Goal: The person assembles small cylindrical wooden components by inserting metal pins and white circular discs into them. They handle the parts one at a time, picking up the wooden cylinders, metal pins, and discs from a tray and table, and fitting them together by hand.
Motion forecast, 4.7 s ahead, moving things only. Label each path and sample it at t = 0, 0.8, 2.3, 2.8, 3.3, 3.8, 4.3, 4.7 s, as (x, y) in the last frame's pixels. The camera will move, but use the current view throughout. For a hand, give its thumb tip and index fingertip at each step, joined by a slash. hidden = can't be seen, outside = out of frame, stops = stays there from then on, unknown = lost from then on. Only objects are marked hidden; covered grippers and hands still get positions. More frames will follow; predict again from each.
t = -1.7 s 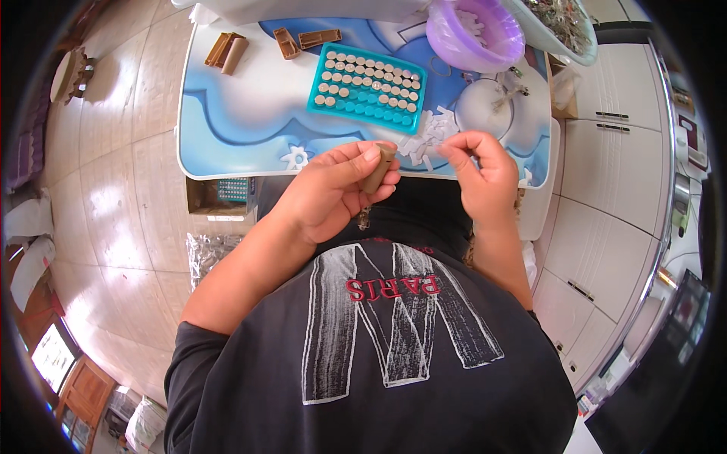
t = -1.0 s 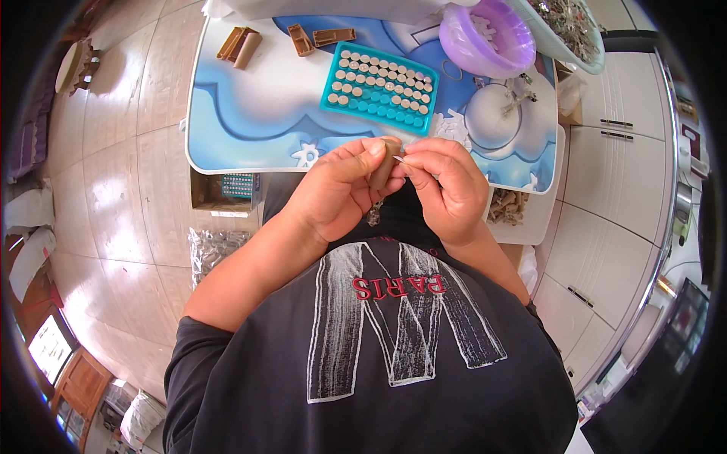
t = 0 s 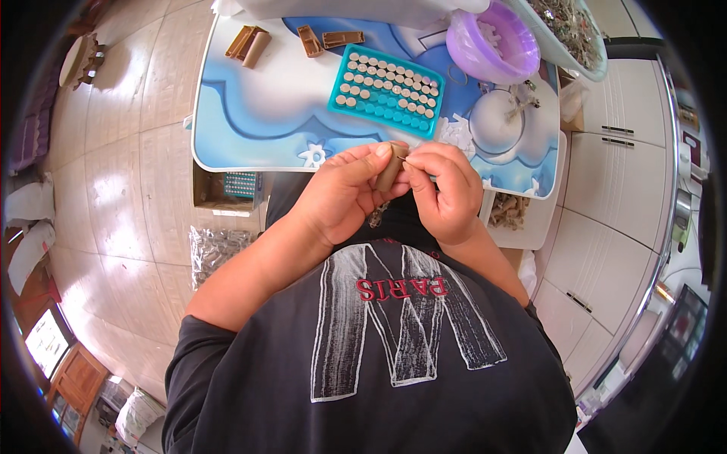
brown half-cylinder base shell: (310, 42) (310, 42) (320, 76) hidden hidden hidden hidden hidden
silver wire bundle with circuit board: (516, 109) (516, 109) (517, 110) (545, 146) (503, 128) (510, 119) (511, 126) (508, 120)
left hand: (379, 145)/(406, 150) (398, 157)/(405, 170) (307, 68)/(324, 48) (409, 129)/(407, 145) (468, 140)/(461, 132) (483, 128)/(470, 123) stops
right hand: (409, 164)/(415, 159) (415, 169)/(408, 147) (524, 90)/(531, 79) (576, 134)/(569, 117) (539, 144)/(545, 140) (491, 149)/(506, 146) (506, 146)/(520, 140) (528, 147)/(529, 147)

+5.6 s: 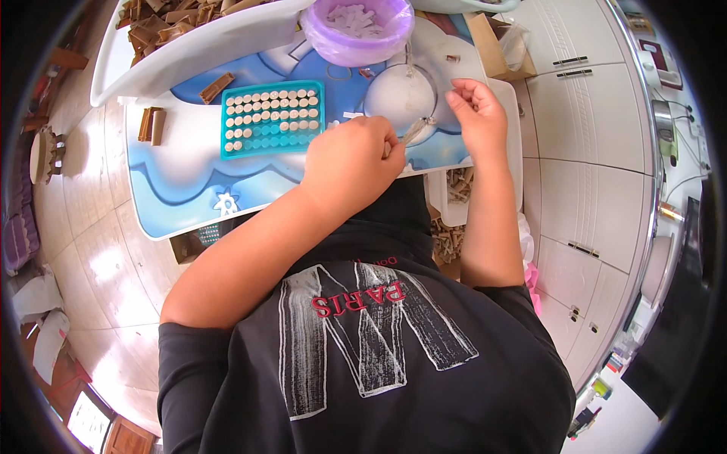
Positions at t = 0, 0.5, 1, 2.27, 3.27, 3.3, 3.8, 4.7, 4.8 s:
brown half-cylinder base shell: hidden hidden hidden (260, 214) (257, 200) (260, 198) (278, 198) (263, 185) (263, 185)
silver wire bundle with circuit board: (416, 129) (394, 180) (316, 199) (276, 253) (270, 267) (266, 271) (264, 266) (266, 250) (279, 249)
silver wire bundle with circuit board: (445, 79) (427, 73) stops
left hand: (392, 147)/(380, 148) (373, 201)/(362, 189) (278, 153)/(299, 150) (293, 202)/(303, 208) (243, 176)/(274, 175) (243, 173)/(271, 171) (254, 171)/(291, 161) (246, 167)/(263, 155) (243, 168)/(259, 154)
right hand: (455, 90)/(456, 86) (399, 141)/(385, 156) (333, 179)/(325, 192) (318, 196)/(317, 185) (304, 190)/(309, 184) (300, 190)/(306, 184) (285, 182)/(289, 179) (270, 223)/(285, 210) (277, 217)/(287, 204)

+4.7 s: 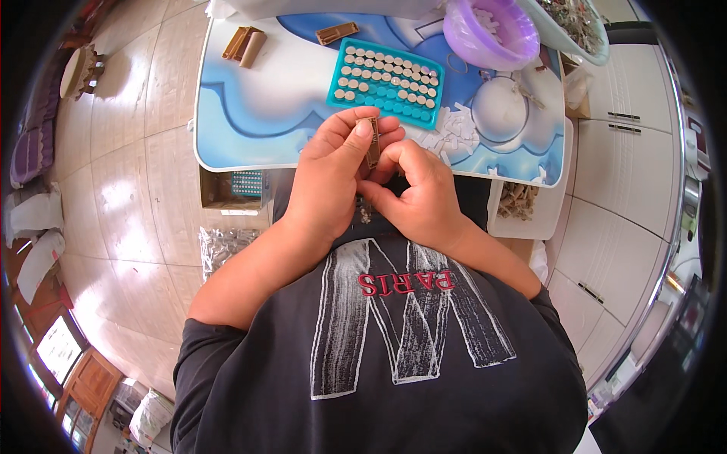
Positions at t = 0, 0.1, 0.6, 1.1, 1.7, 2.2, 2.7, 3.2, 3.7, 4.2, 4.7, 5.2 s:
brown half-cylinder base shell: (370, 143) (370, 142) (370, 145) (365, 147) (348, 144) (350, 138) (353, 137) (350, 137) (350, 137) (350, 136) (350, 139) (349, 145)
silver wire bundle with circuit board: (365, 209) (379, 211) (383, 212) (370, 203) (352, 191) stops
small button cell disc: hidden hidden hidden hidden (402, 95) (402, 98) (353, 126) (352, 127) (351, 128) (352, 127) (353, 130) hidden
small button cell disc: hidden hidden hidden hidden hidden hidden hidden (355, 97) (352, 120) (352, 122) (352, 126) hidden
small button cell disc: hidden hidden hidden hidden hidden hidden hidden hidden hidden (366, 90) (355, 118) (347, 125)
left hand: (363, 118)/(375, 113) (358, 119)/(372, 111) (357, 121)/(375, 113) (354, 125)/(372, 117) (339, 127)/(358, 120) (338, 117)/(355, 112) (341, 119)/(356, 114) stops
right hand: (363, 183)/(386, 174) (371, 179)/(389, 169) (374, 178)/(379, 163) (369, 179)/(369, 165) (414, 111)/(416, 97) (409, 101)/(414, 96) (364, 130)/(370, 124) (363, 102)/(367, 96) (363, 125)/(368, 118) (376, 94)/(376, 85) (364, 121)/(371, 115) (354, 128)/(357, 121)

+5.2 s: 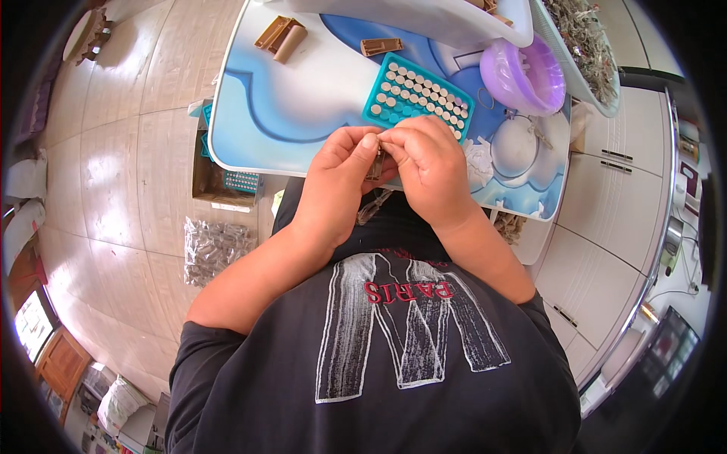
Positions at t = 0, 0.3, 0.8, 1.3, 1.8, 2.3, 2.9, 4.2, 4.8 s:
brown half-cylinder base shell: (376, 162) (360, 162) (333, 135) (336, 145) (334, 148) (327, 147) (356, 147) (400, 169) (400, 174)
brown half-cylinder cover shell: (281, 36) (281, 36) (281, 36) (281, 36) (281, 36) (309, 42) (392, 164) (429, 167) (420, 174)
tan rounded half-cylinder shell: (291, 44) (291, 44) (291, 44) (291, 44) (332, 59) (335, 49) stops
silver wire bundle with circuit board: (374, 207) (365, 211) (346, 199) (345, 202) (342, 201) (341, 199) (362, 203) (393, 220) (396, 227)
small button cell disc: (379, 143) hidden hidden hidden hidden hidden hidden hidden (408, 156)
left hand: (369, 137)/(384, 136) (356, 139)/(371, 141) (333, 129)/(346, 125) (330, 128)/(347, 125) (327, 128)/(343, 126) (322, 127)/(340, 123) (357, 143)/(364, 136) (397, 139)/(413, 146) (398, 135)/(421, 147)
right hand: (386, 147)/(391, 141) (390, 115)/(389, 111) (359, 140)/(358, 133) (333, 75)/(319, 64) (326, 40)/(328, 24) (305, 63)/(304, 31) (382, 185)/(376, 148) (412, 192)/(434, 141) (416, 199)/(431, 145)

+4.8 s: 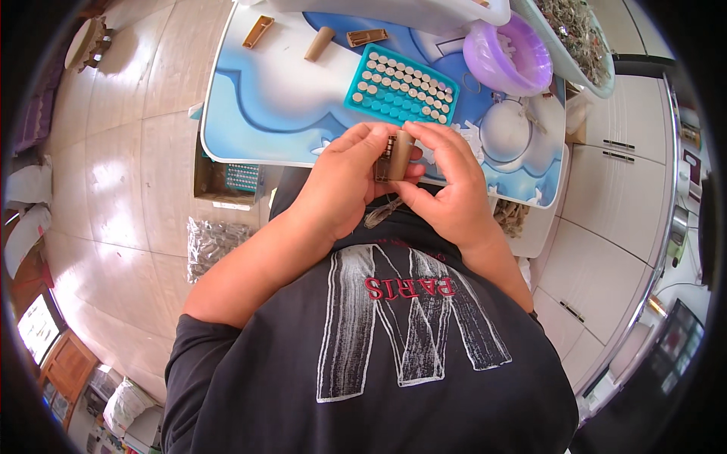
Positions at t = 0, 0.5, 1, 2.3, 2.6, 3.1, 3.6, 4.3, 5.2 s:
brown half-cylinder base shell: (384, 159) (387, 159) (404, 160) (405, 173) (396, 175) (396, 174) (397, 167) (400, 164) (403, 167)
brown half-cylinder cover shell: (400, 155) (385, 158) (404, 158) (422, 167) (412, 170) (411, 173) (411, 167) stops
small white plastic tab: hidden hidden hidden hidden hidden (473, 140) (469, 126) (424, 158) (418, 161)
left hand: (379, 120)/(404, 133) (364, 107)/(412, 133) (405, 171)/(400, 111) (408, 160)/(417, 159) (400, 154)/(411, 154) (394, 150)/(410, 158) (393, 144)/(409, 151) (397, 143)/(414, 152) (400, 142)/(417, 157)
right hand: (401, 184)/(412, 127) (394, 187)/(399, 131) (412, 175)/(414, 140) (471, 147)/(476, 137) (460, 152)/(466, 148) (479, 145)/(482, 139) (473, 149)/(476, 134) (437, 168)/(444, 162) (426, 169)/(434, 161)

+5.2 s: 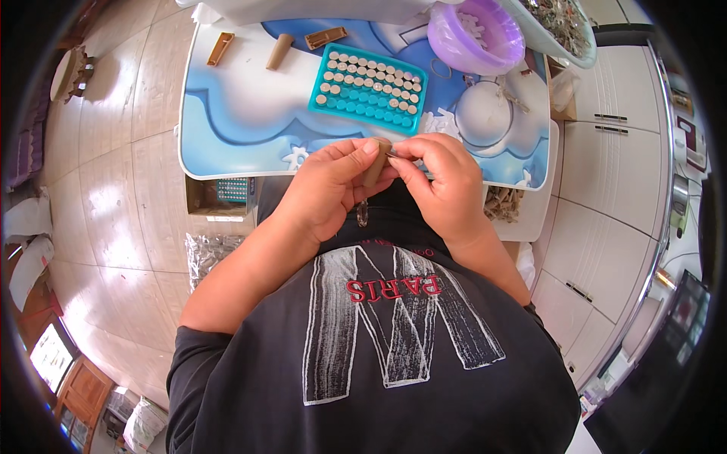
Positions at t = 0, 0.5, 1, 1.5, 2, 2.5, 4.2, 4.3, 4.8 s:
brown half-cylinder base shell: (376, 163) (377, 166) (377, 165) (403, 165) (400, 179) (554, 192) hidden hidden hidden
brown half-cylinder base shell: (325, 37) (325, 37) (325, 37) (325, 37) (325, 37) (336, 34) (382, 180) (372, 185) (367, 195)
brown half-cylinder cover shell: (378, 163) (378, 166) (379, 165) (404, 162) (400, 177) (555, 191) hidden hidden hidden
silver wire bundle with circuit board: (362, 212) (359, 213) (359, 212) (351, 183) (474, 169) (551, 167) hidden hidden hidden
silver wire bundle with circuit board: hidden hidden hidden hidden hidden hidden (399, 213) (393, 216) (390, 194)
small white plastic tab: (391, 155) (390, 157) (390, 157) (422, 162) hidden hidden hidden hidden hidden
left hand: (369, 139)/(390, 152) (368, 142)/(392, 150) (373, 140)/(391, 155) (387, 182)/(382, 153) (386, 183)/(388, 171) (323, 49)/(338, 30) (401, 143)/(424, 158) (392, 149)/(409, 166) (387, 157)/(398, 180)
right hand: (400, 163)/(406, 154) (401, 164)/(403, 156) (395, 163)/(401, 155) (424, 166)/(417, 142) (396, 190)/(400, 165) (561, 195)/(553, 177) (416, 229)/(423, 216) (413, 218)/(420, 204) (413, 171)/(414, 163)

